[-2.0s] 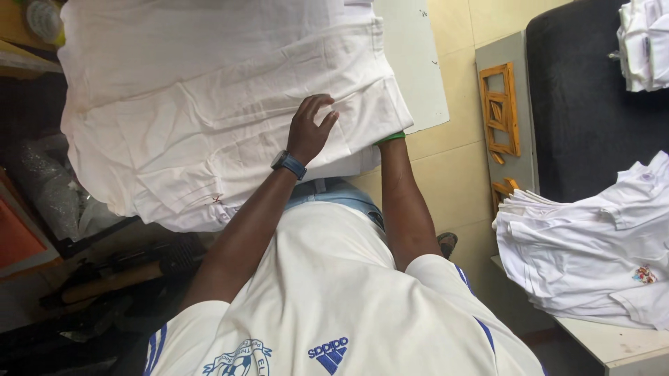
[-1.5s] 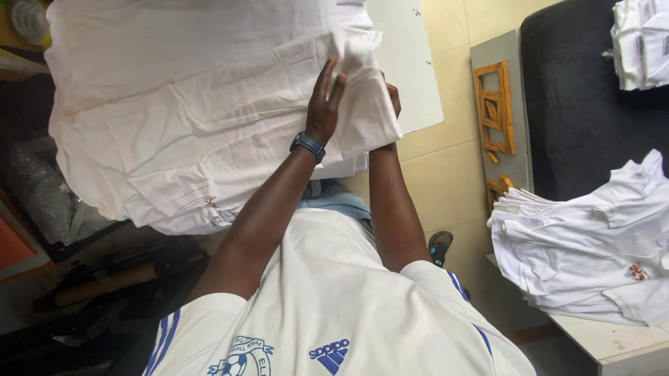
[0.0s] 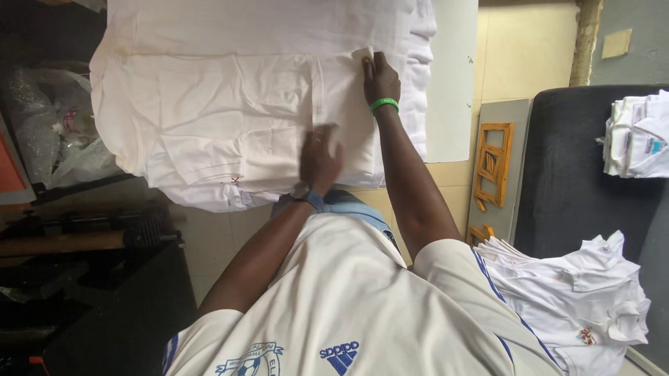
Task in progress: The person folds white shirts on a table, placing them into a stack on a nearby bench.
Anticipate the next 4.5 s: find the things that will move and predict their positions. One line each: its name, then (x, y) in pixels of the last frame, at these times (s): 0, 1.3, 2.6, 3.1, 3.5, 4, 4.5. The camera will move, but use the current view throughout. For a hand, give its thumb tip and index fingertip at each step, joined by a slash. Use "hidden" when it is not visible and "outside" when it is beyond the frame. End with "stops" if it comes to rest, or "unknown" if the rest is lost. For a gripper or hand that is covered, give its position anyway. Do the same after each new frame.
white polo shirt: (246, 117) (163, 130) (154, 132) (143, 126) (218, 126) (256, 123) (255, 123)
left hand: (334, 138)/(330, 120) (158, 189)/(154, 186) (138, 183)/(144, 201) (136, 188)/(133, 189) (286, 186)/(283, 181) (363, 194)/(368, 183) (327, 173)/(328, 182)
right hand: (369, 58)/(374, 65) (124, 66)/(116, 59) (109, 79)/(107, 51) (104, 64)/(104, 53) (312, 34)/(307, 28) (378, 76)/(376, 63) (353, 69)/(355, 58)

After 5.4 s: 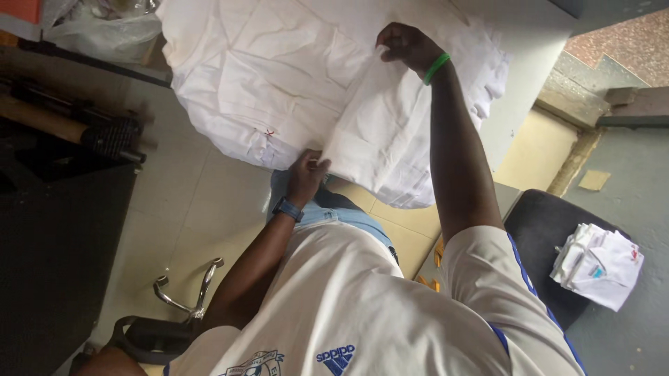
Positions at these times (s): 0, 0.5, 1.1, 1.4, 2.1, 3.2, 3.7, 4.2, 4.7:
white polo shirt: (324, 99) (308, 95) (321, 97) (317, 90) (235, 47) (239, 42) (373, 116) (482, 271) (528, 299)
left hand: (331, 164)/(328, 161) (305, 143)/(299, 143) (371, 197)/(380, 184) (363, 185)/(367, 182) (189, 101)/(184, 96) (192, 80)/(192, 81) (312, 103)/(301, 77) (474, 238)/(483, 228) (548, 274)/(552, 265)
right hand: (382, 64)/(377, 49) (359, 45)/(356, 34) (420, 86)/(434, 82) (415, 89)/(422, 78) outside outside (429, 152)/(452, 127) (494, 327)/(513, 321) (521, 343)/(539, 343)

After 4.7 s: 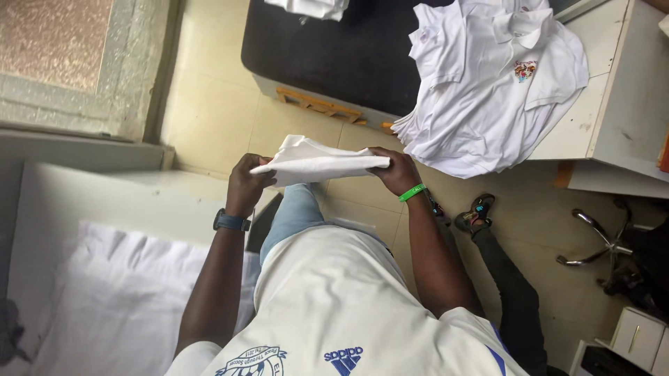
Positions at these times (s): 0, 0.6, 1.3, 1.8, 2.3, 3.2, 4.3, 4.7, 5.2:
white polo shirt: (319, 162) (321, 29) outside outside stops
white polo shirt: (125, 308) (125, 308) (125, 308) (125, 308) (125, 308) (125, 308) (169, 321) (168, 326) (165, 328)
left hand: (274, 172)/(265, 165) (273, 1)/outside outside (267, 44)/(262, 36) (244, 132)/(241, 132) (278, 340)/(276, 337) outside outside outside
right hand: (367, 168)/(363, 148) (370, 38)/(376, 21) outside (350, 47)/(355, 29) (329, 117)/(325, 115) (306, 228)/(299, 226) (226, 309)/(239, 284) (241, 306)/(244, 281) (238, 306)/(242, 286)

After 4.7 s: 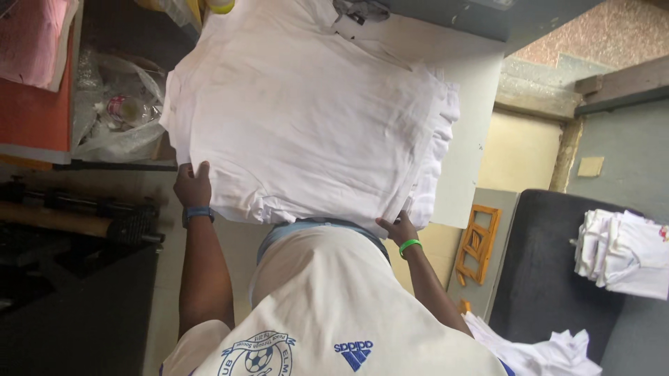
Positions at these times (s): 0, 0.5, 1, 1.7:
white polo shirt: (303, 125) (310, 125) (312, 137) (318, 110)
left hand: (203, 163)/(191, 164) (192, 175)/(195, 178) (182, 195)/(185, 198) (193, 132)/(182, 120)
right hand: (378, 221)/(392, 219) (388, 223)/(402, 224) (398, 229)/(409, 221) (408, 181)/(420, 179)

